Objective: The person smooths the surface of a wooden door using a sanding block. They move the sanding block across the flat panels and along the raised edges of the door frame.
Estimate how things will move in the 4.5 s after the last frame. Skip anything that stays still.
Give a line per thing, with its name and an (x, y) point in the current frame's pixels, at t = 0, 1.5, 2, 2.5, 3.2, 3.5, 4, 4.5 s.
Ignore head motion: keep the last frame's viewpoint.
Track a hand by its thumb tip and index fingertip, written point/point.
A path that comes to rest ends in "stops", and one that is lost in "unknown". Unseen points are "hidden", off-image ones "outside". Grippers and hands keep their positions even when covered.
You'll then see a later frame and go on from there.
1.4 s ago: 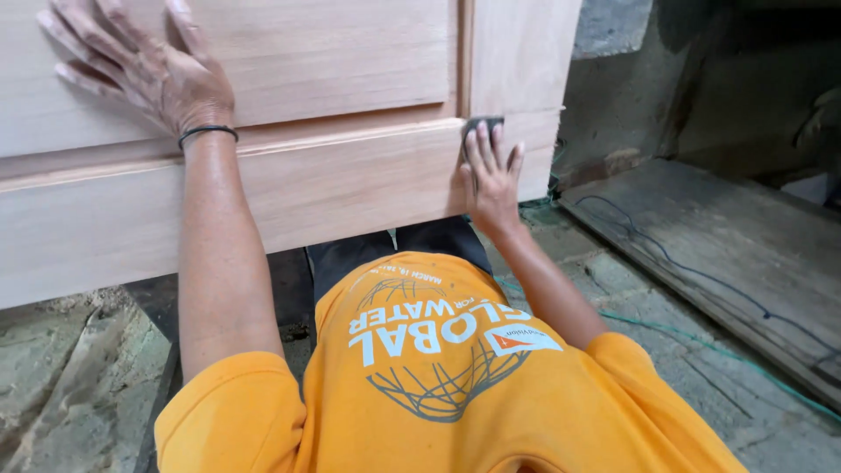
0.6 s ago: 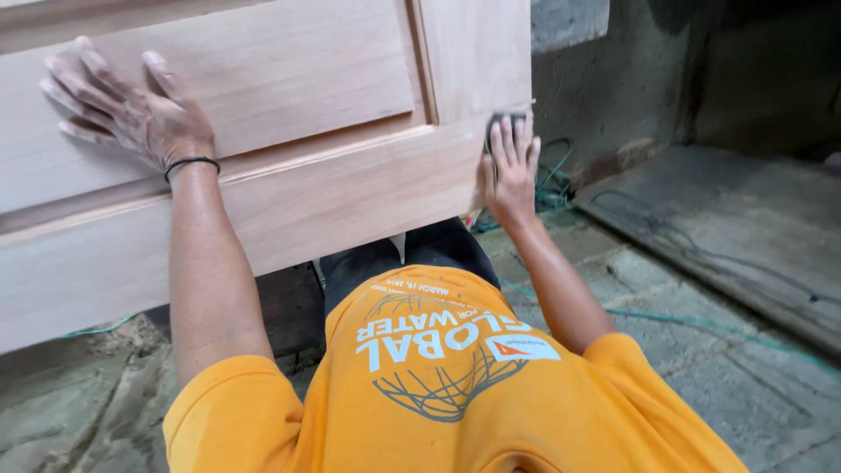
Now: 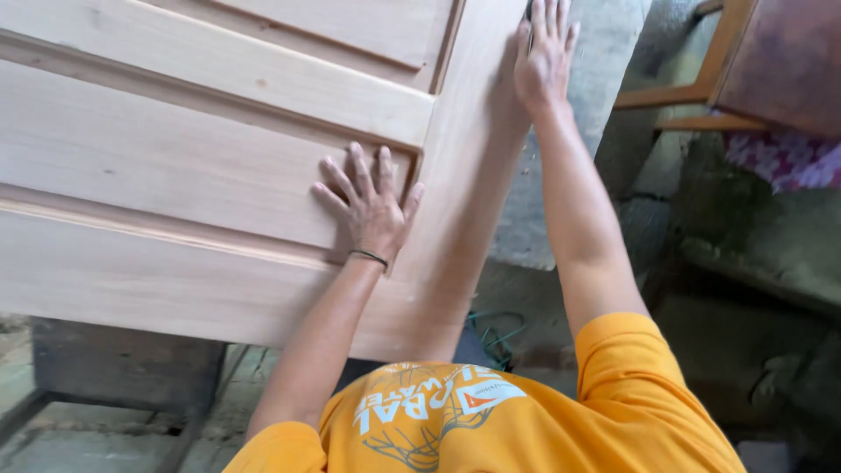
dark sanding block: (534, 18) (391, 296) (318, 288) (357, 318) (404, 354) (424, 370) (410, 362) (313, 356)
left hand: (418, 185)/(380, 148) (371, 340)/(318, 360) (358, 376)/(329, 365) (409, 369)/(412, 334) (397, 399)/(408, 349) (396, 393)/(407, 350) (357, 393)/(376, 349) (279, 377)/(306, 340)
right hand: (525, 26)/outside (421, 294)/(392, 285) (332, 308)/(308, 287) (335, 301)/(334, 309) unknown

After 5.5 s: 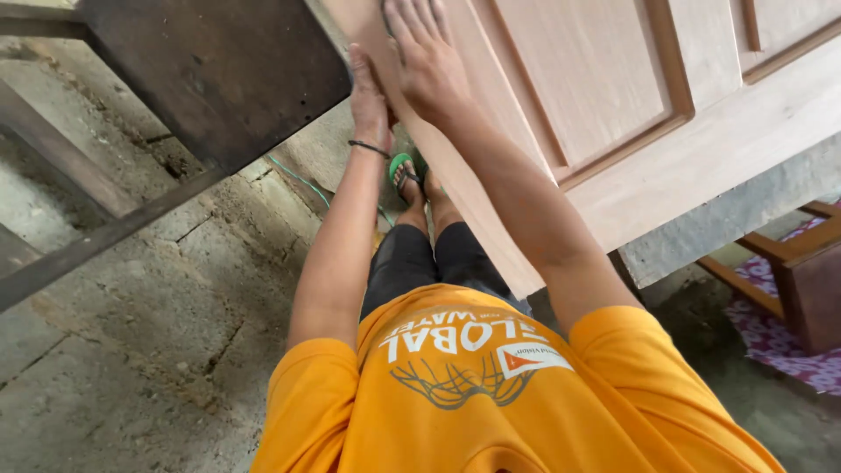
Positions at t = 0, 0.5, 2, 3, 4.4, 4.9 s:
dark sanding block: (493, 144) (504, 108) hidden outside outside outside
left hand: (353, 50)/(388, 42) (351, 6)/(347, 10) outside outside outside outside
right hand: (408, 57)/(398, 16) (499, 153)/(488, 119) unknown

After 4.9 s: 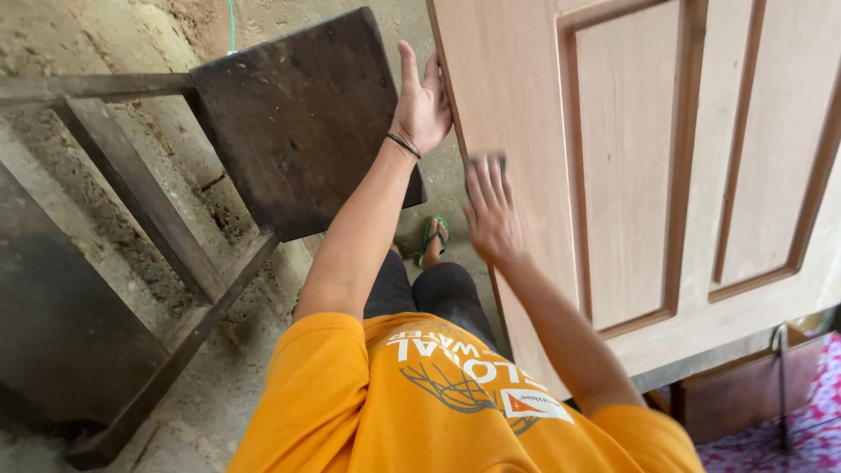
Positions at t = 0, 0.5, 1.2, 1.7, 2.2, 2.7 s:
dark sanding block: (488, 168) (537, 277) (608, 330) (610, 322) (582, 174) (587, 151)
left hand: (395, 50)/(456, 37) (453, 21)/(452, 4) (503, 22)/outside (519, 49)/(517, 11) (517, 18)/outside outside
right hand: (461, 192)/(468, 157) (504, 292)/(529, 272) (583, 332)/(601, 319) (587, 332)/(604, 316) (556, 189)/(572, 165) (559, 165)/(576, 139)

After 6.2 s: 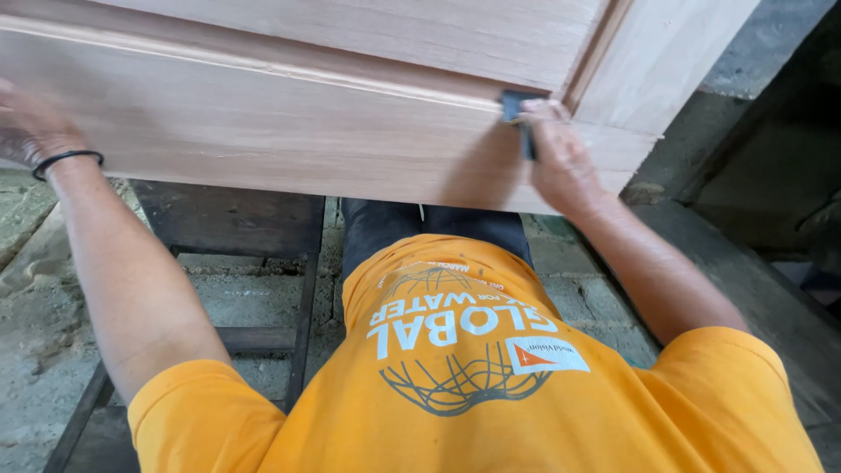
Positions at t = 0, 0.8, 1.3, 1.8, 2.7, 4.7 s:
dark sanding block: (523, 114) (301, 100) (477, 120) (520, 112) (466, 109) hidden
right hand: (528, 135)/(510, 109) (360, 137)/(297, 92) (479, 141)/(496, 137) (522, 109)/(513, 103) (473, 102)/(455, 103) unknown

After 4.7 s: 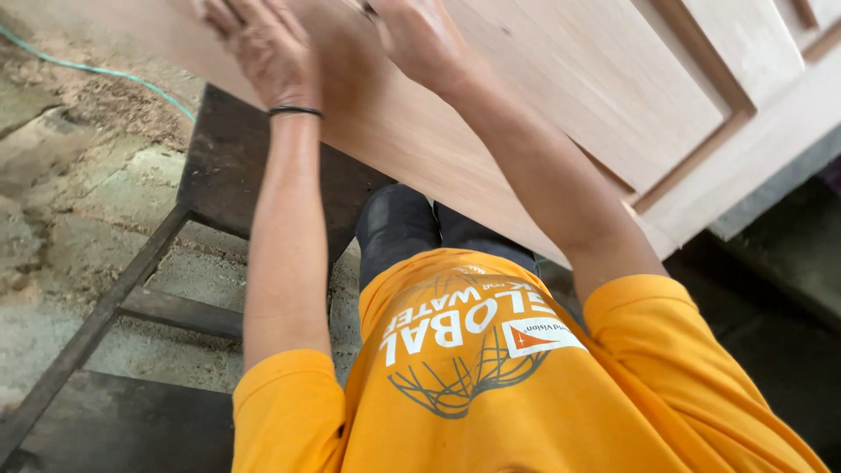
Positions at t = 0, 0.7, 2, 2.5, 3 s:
left hand: (268, 1)/outside (351, 6)/outside (645, 168)/(652, 155) (662, 19)/outside (693, 13)/outside

